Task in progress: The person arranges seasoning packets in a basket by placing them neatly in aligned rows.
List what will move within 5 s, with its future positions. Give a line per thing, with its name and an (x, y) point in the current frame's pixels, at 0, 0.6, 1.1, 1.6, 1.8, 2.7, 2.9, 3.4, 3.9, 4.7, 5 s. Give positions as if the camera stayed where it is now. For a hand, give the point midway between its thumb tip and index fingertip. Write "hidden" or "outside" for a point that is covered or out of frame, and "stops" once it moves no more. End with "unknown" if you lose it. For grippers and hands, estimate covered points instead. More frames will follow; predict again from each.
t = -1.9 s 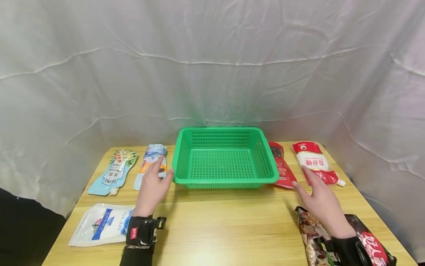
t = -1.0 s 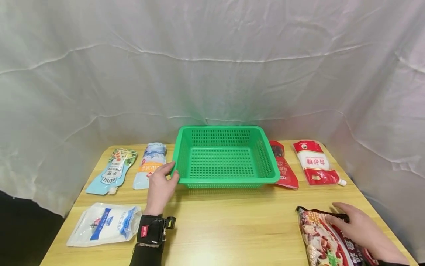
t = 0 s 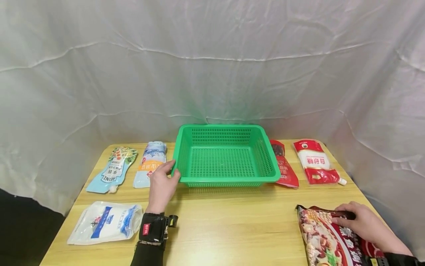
dark red fish seasoning packet: (343, 242) (332, 235) (313, 219) (281, 194) (269, 186) (235, 182) (231, 182) (226, 179) (215, 162) (219, 155) (224, 155)
left hand: (177, 165) (177, 165) (177, 165) (178, 165) (178, 165) (208, 157) (215, 162) (208, 158) (186, 150) (184, 147) (184, 148)
right hand: (332, 217) (329, 205) (319, 196) (289, 171) (278, 164) (239, 163) (236, 163) (235, 160) (250, 148) (240, 151) (248, 150)

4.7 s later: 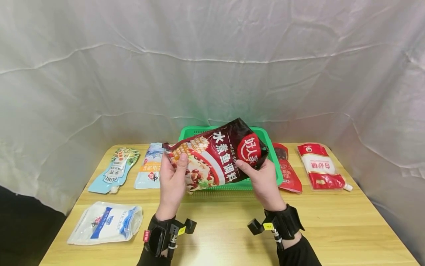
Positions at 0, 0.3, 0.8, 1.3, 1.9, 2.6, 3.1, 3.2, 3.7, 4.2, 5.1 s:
dark red fish seasoning packet: (218, 157) (223, 157) (227, 162) (225, 170) (222, 167) (219, 153) (222, 151) (222, 151) (220, 162) (219, 169) (224, 182)
left hand: (184, 149) (183, 149) (187, 153) (206, 169) (199, 166) (192, 157) (198, 156) (198, 156) (195, 156) (203, 163) (212, 172)
right hand: (241, 154) (249, 153) (251, 159) (247, 167) (250, 156) (239, 157) (239, 158) (239, 158) (241, 165) (238, 171) (247, 173)

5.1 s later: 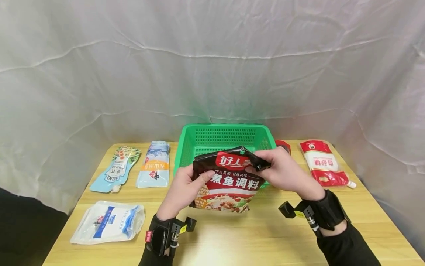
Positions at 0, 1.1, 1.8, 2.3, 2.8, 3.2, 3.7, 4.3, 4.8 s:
dark red fish seasoning packet: (228, 181) (258, 125) (262, 140) (267, 146) stops
left hand: (216, 171) (211, 180) stops
right hand: (251, 172) (275, 121) (276, 133) (280, 139) (282, 140) (283, 139) (306, 125) (327, 136) (329, 153)

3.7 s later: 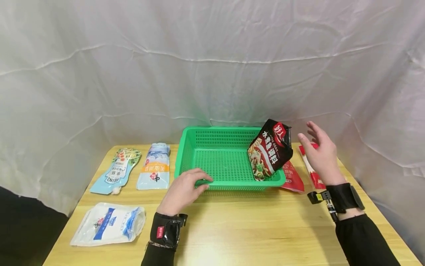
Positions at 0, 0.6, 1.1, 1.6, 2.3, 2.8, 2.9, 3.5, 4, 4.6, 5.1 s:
red and white sugar pouch: (313, 167) (313, 167) (313, 167) (319, 165) (319, 167) (322, 167) (323, 166) (328, 158) (331, 149) (313, 144) (271, 154)
right hand: (305, 128) (325, 139) (327, 156) (326, 164) (331, 161) (334, 158) (335, 156) (340, 146) (342, 137) (318, 128) (282, 138)

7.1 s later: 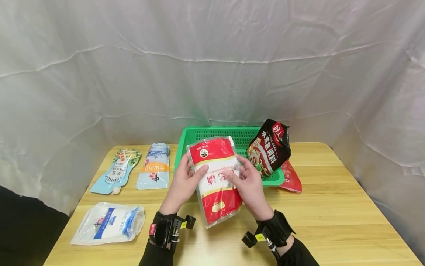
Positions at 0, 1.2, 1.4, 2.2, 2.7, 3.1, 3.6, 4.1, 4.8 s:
red and white sugar pouch: (216, 180) (205, 165) (204, 162) (208, 160) (213, 160) (221, 161) (222, 171) (220, 173) (213, 158)
left hand: (204, 157) (186, 150) (183, 150) (187, 151) (186, 151) (184, 151) (195, 156) (195, 158) (186, 152)
right hand: (231, 163) (235, 159) (237, 160) (228, 165) (237, 161) (246, 157) (247, 162) (243, 162) (249, 152)

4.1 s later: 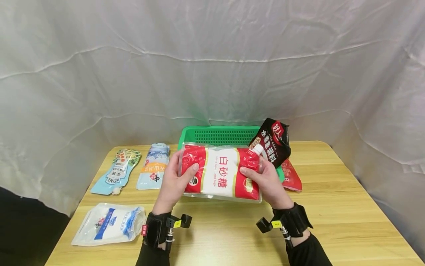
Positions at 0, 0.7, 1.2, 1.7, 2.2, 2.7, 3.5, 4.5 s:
red and white sugar pouch: (220, 172) (213, 158) (219, 155) (225, 155) (231, 157) (233, 165) (232, 182) (234, 181)
left hand: (195, 157) (186, 151) (193, 154) (198, 154) (193, 153) (207, 167) (221, 174) (222, 176)
right hand: (243, 161) (249, 152) (242, 156) (243, 155) (248, 155) (249, 161) (243, 174) (244, 152)

